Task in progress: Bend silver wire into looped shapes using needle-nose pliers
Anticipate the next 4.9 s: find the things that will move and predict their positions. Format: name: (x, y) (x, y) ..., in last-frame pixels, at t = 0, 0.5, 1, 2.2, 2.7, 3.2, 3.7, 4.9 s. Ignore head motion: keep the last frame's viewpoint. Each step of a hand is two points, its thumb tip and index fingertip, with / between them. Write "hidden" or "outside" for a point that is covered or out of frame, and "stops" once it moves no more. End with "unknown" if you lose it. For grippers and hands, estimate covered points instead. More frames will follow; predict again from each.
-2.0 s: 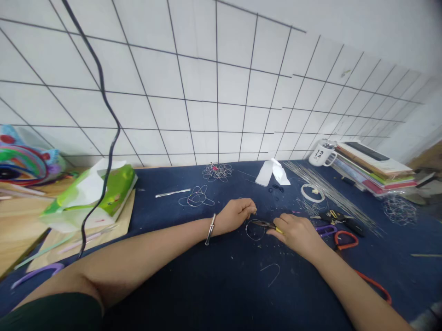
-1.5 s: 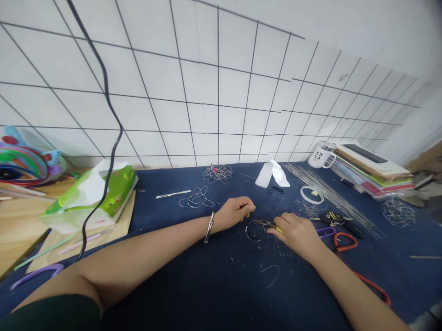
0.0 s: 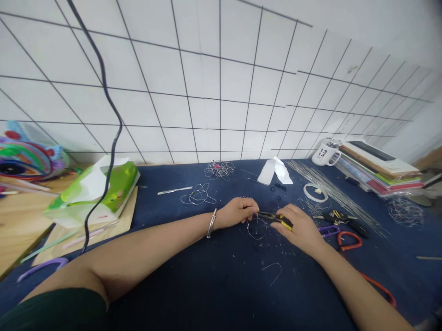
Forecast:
yellow-handled needle-nose pliers: (276, 218) (271, 224) (270, 223) (270, 224) stops
right hand: (276, 224)/(278, 218) (274, 228)/(274, 217) (273, 228)/(274, 217) (272, 229)/(276, 219) (271, 231)/(278, 227) (269, 233)/(277, 231) (269, 233)/(277, 232) (270, 232)/(273, 229)

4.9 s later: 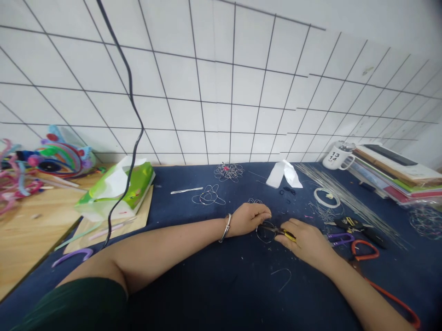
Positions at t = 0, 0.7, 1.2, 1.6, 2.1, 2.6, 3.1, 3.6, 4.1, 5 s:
yellow-handled needle-nose pliers: (280, 232) (289, 221) (295, 219) (294, 220) (293, 221) (292, 222) (292, 223) (292, 222) (294, 216) (284, 222)
small bent silver wire piece: (266, 221) (259, 205) (258, 206) (258, 206) (258, 206) (258, 206) (258, 206) (258, 206) (258, 206) hidden
U-shaped silver wire piece: (284, 277) (284, 277) (284, 277) (284, 277) (284, 277) (287, 281) (291, 286) (295, 279) (264, 205) (263, 217)
left hand: (269, 214)/(271, 219) (259, 199)/(262, 202) (275, 239)/(278, 237) (278, 277)/(284, 274) (285, 288)/(298, 283) (290, 288)/(293, 284) (277, 283)/(279, 278) (283, 263)/(291, 266) (264, 198)/(263, 201) (265, 207)/(263, 212)
right hand: (280, 236)/(283, 233) (288, 226)/(294, 224) (292, 222)/(296, 220) (291, 224)/(294, 221) (291, 224)/(293, 222) (291, 225)/(293, 221) (292, 227)/(293, 223) (293, 226)/(294, 223) (294, 220)/(297, 213) (287, 227)/(289, 216)

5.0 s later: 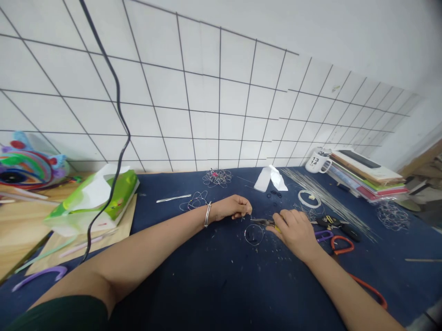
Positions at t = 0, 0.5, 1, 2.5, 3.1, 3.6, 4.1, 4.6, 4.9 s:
yellow-handled needle-nose pliers: (269, 222) (268, 224) (268, 226) (271, 225) (267, 230) stops
U-shaped silver wire piece: (248, 218) (247, 219) (248, 220) (253, 223) (254, 223) (254, 223) stops
left hand: (252, 210)/(250, 214) (251, 212)/(250, 216) (252, 213)/(250, 217) (255, 218)/(255, 222) (259, 216)/(255, 222) (260, 218)/(255, 222) (259, 216)/(255, 222) (257, 214)/(258, 216) (256, 217)/(257, 218)
right hand: (272, 227)/(274, 217) (272, 229)/(274, 219) (271, 230)/(275, 223) (271, 230)/(274, 225) (271, 234)/(272, 223) (270, 233)/(272, 224) (269, 234)/(272, 224) (267, 237)/(273, 232) (265, 238)/(273, 236)

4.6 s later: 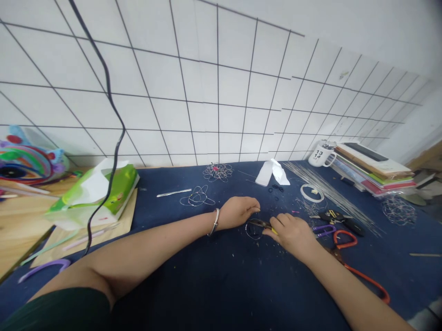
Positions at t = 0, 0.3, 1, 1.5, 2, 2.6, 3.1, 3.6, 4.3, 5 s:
yellow-handled needle-nose pliers: (267, 227) (268, 227) (274, 221) (288, 224) (299, 225) (296, 214) stops
U-shaped silver wire piece: (256, 215) (257, 216) (252, 204) (263, 211) (278, 236) (275, 229) (273, 223) (272, 222) (273, 223) (272, 217)
left hand: (258, 209)/(259, 211) (257, 212)/(259, 213) (252, 197)/(252, 200) (262, 204)/(263, 206) (276, 229)/(277, 231) (274, 225)/(277, 228) (272, 220)/(272, 223) (272, 217)/(270, 222) (273, 221)/(272, 222) (271, 221)/(274, 215)
right hand: (268, 232)/(275, 227) (267, 233)/(275, 231) (271, 225)/(276, 221) (276, 223)/(281, 224) (286, 230)/(290, 220) (276, 231)/(280, 240) (276, 224)/(276, 235) (274, 223)/(274, 234) (274, 224)/(274, 233) (276, 217)/(273, 221)

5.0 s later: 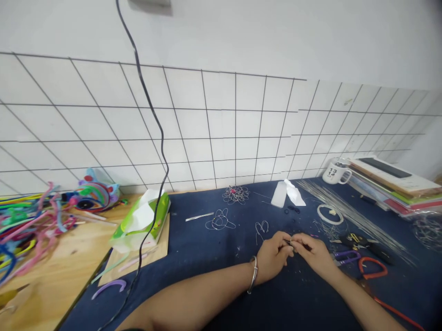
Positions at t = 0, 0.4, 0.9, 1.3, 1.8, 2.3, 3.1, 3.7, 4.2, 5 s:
U-shaped silver wire piece: (291, 244) (290, 244) (259, 224) (266, 229) (265, 228) (268, 231) (265, 232) stops
left hand: (290, 248)/(293, 241) (291, 253)/(296, 246) (259, 215)/(261, 211) (263, 223)/(268, 223) (262, 226)/(264, 225) (264, 228)/(267, 228) (280, 257)/(279, 249) (281, 265)/(278, 261) (276, 256)/(273, 254) (281, 265)/(276, 263)
right hand: (295, 244)/(292, 247) (293, 244)/(292, 247) (297, 241)/(294, 242) (290, 241)/(288, 244) (281, 231)/(280, 227) (283, 234)/(280, 232) (292, 258)/(288, 261) (294, 272)/(291, 275) (290, 244)/(288, 247) (289, 248)/(287, 249)

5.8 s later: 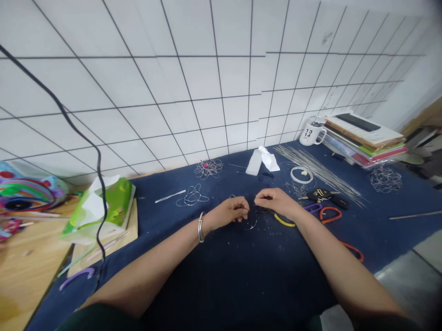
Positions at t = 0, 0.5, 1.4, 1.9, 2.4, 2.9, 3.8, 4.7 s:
silver wire ring: (249, 219) (267, 219) (268, 196) (266, 200) (263, 200) (261, 202) (262, 201) (258, 197)
left hand: (248, 212)/(250, 213) (256, 209)/(256, 207) (256, 191)/(255, 194) (258, 194)/(258, 200) (258, 194)/(262, 194) (258, 195)/(260, 199) (261, 195)/(262, 198) (255, 191)/(257, 196)
right hand: (257, 202)/(257, 205) (267, 202)/(265, 205) (269, 188)/(266, 192) (267, 192)/(265, 195) (268, 189)/(266, 193) stops

